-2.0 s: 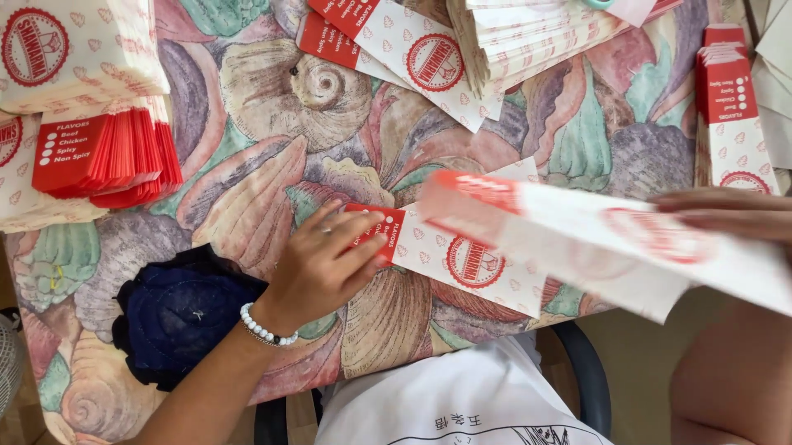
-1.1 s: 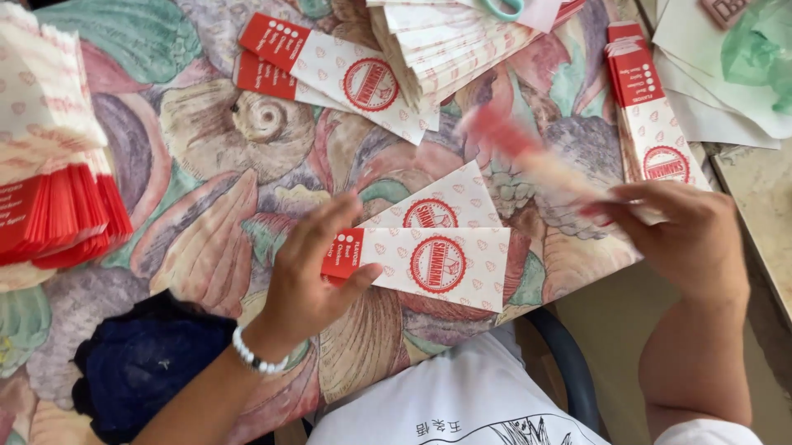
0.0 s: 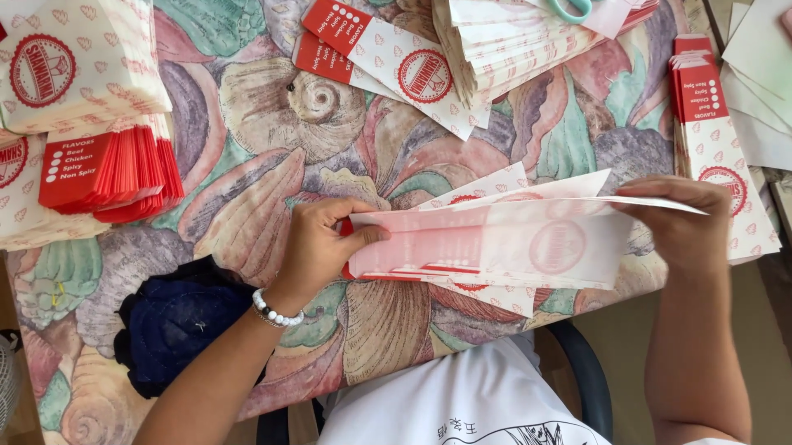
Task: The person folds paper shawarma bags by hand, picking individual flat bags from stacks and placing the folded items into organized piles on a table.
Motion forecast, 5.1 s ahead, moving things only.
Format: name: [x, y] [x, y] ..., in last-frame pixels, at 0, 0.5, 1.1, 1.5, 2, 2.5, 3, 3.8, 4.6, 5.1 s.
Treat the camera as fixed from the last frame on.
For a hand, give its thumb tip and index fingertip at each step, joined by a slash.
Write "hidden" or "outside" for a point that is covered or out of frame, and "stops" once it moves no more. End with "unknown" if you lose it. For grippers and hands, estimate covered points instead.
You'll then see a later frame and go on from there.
red and white paper shawarma bag: [495, 237] [534, 252] [596, 276] hidden hidden hidden hidden hidden hidden hidden
red and white paper shawarma bag: [715, 155] [715, 155] [715, 155] [715, 155] [656, 158] [486, 244] [485, 232] hidden [563, 264] [531, 273]
left hand: [389, 234]/[379, 218] [349, 241]/[371, 237] [346, 232]/[387, 203] [400, 263]/[417, 223] [385, 248]/[385, 204] [395, 227]/[400, 210] [378, 222]/[373, 207] [348, 236]/[361, 234] [389, 249]/[402, 220] [399, 269]/[403, 229]

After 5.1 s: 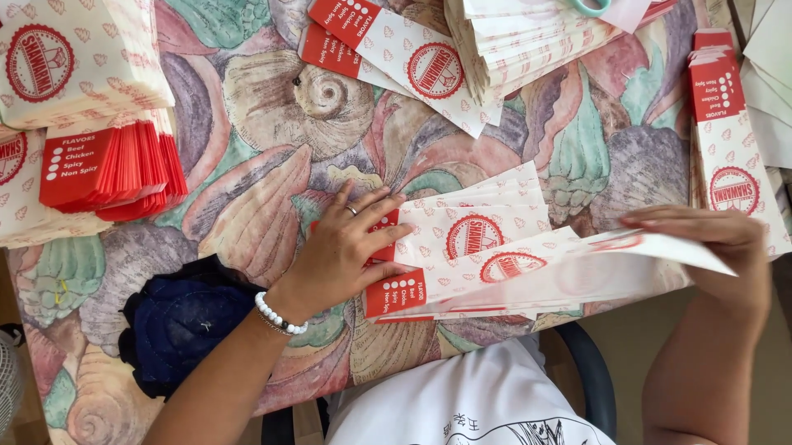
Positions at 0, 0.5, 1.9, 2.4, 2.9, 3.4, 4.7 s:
red and white paper shawarma bag: [544, 274] [634, 264] hidden hidden hidden hidden hidden
red and white paper shawarma bag: [726, 151] [726, 151] [511, 231] [503, 219] [523, 231] [531, 235] hidden
left hand: [407, 268]/[412, 227] [400, 259]/[423, 229] [444, 235]/[450, 202] [390, 218]/[391, 200] [386, 228]/[383, 215] [342, 228]/[365, 222] [418, 268]/[431, 225]
right hand: [665, 251]/[637, 227] [744, 266]/[718, 233] [561, 246]/[577, 232] [605, 181]/[617, 165] [637, 198]/[652, 180] [647, 237]/[618, 220] [703, 190]/[709, 206]

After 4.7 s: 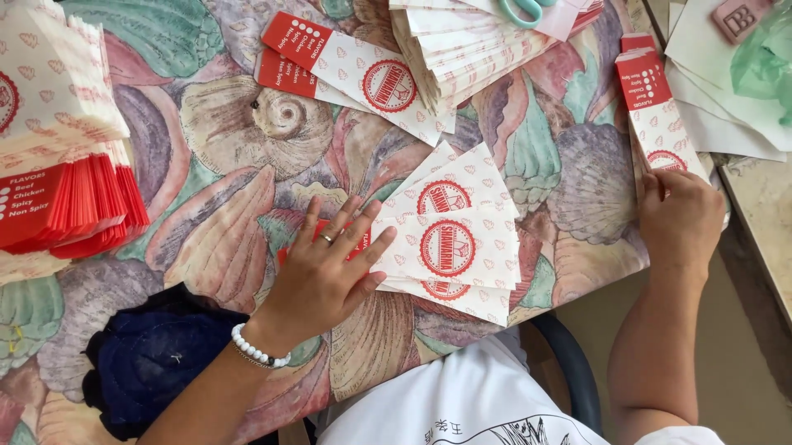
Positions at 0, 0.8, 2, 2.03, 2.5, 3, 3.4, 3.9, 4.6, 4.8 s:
red and white paper shawarma bag: [660, 133] [464, 221] [477, 195] [477, 198] [479, 212] [580, 188] [458, 238] [513, 193] hidden hidden
left hand: [385, 272]/[394, 230] [383, 233]/[380, 212] [351, 215]/[359, 203] [351, 214]/[358, 203] [338, 218]/[335, 208] [325, 280]/[343, 263] [367, 313]/[340, 213] [377, 291]/[384, 203] [388, 300]/[391, 223] [393, 299]/[391, 220]
right hand: [645, 176]/[653, 191] [540, 198]/[547, 194] [555, 160]/[567, 146] [556, 160]/[567, 143] [566, 167]/[584, 152] [758, 139]/[721, 105] [522, 206]/[518, 194] [619, 176]/[615, 165] [615, 300]/[656, 194] [572, 222]/[612, 142]

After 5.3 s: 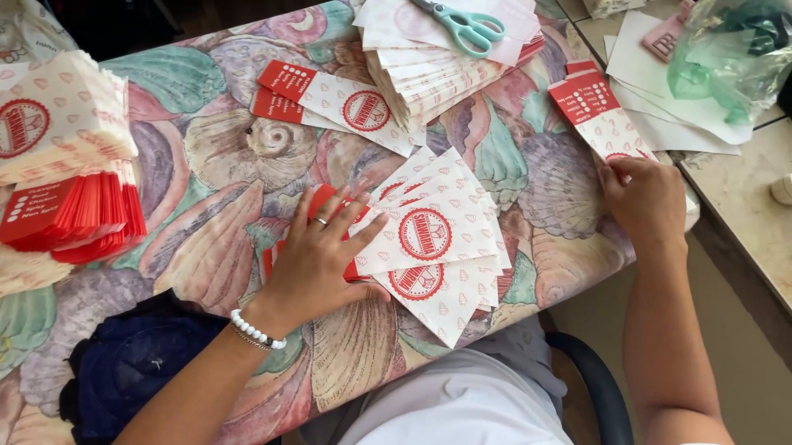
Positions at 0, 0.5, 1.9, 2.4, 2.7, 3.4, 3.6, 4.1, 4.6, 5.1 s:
red and white paper shawarma bag: [610, 133] [410, 232] [558, 162] [481, 246] [482, 195] hidden hidden hidden hidden hidden
red and white paper shawarma bag: hidden [500, 141] [500, 141] [500, 141] [500, 141] [595, 142] [575, 138] [388, 239] [396, 209] [555, 187]
left hand: [390, 295]/[384, 217] [362, 246]/[360, 218] [305, 232]/[332, 234] [349, 250]/[368, 218] [310, 217]/[332, 194] [356, 243]/[366, 211] [338, 231]/[346, 205] [339, 246]/[330, 192] [326, 220]/[325, 208] [301, 224]/[319, 224]
right hand: [607, 169]/[605, 167] [464, 225]/[475, 214] [660, 159]/[635, 166] [570, 218]/[528, 204] [622, 241]/[588, 190] [600, 185]/[608, 200] [609, 171]/[612, 172] [483, 209]/[482, 209] [510, 171]/[522, 144] [678, 174]/[665, 144]

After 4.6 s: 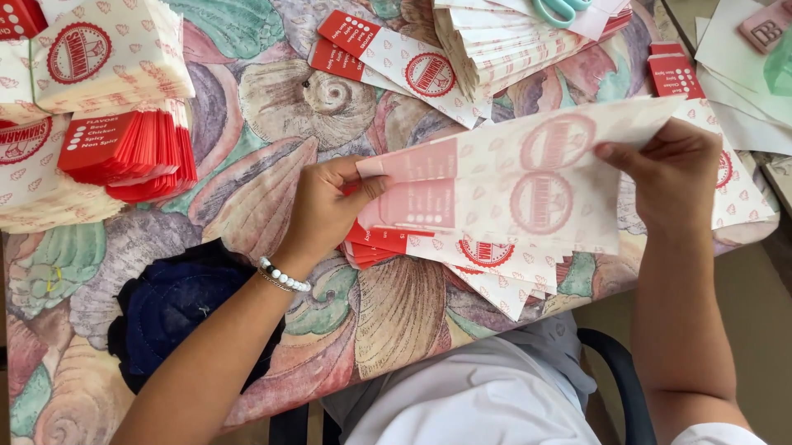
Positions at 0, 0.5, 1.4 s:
red and white paper shawarma bag: [501, 179] [624, 180] [620, 156]
left hand: [394, 186]/[392, 174] [362, 188]/[382, 190] [381, 195]/[409, 180]
right hand: [595, 155]/[613, 127] [761, 180]/[749, 146] [726, 216]/[709, 179]

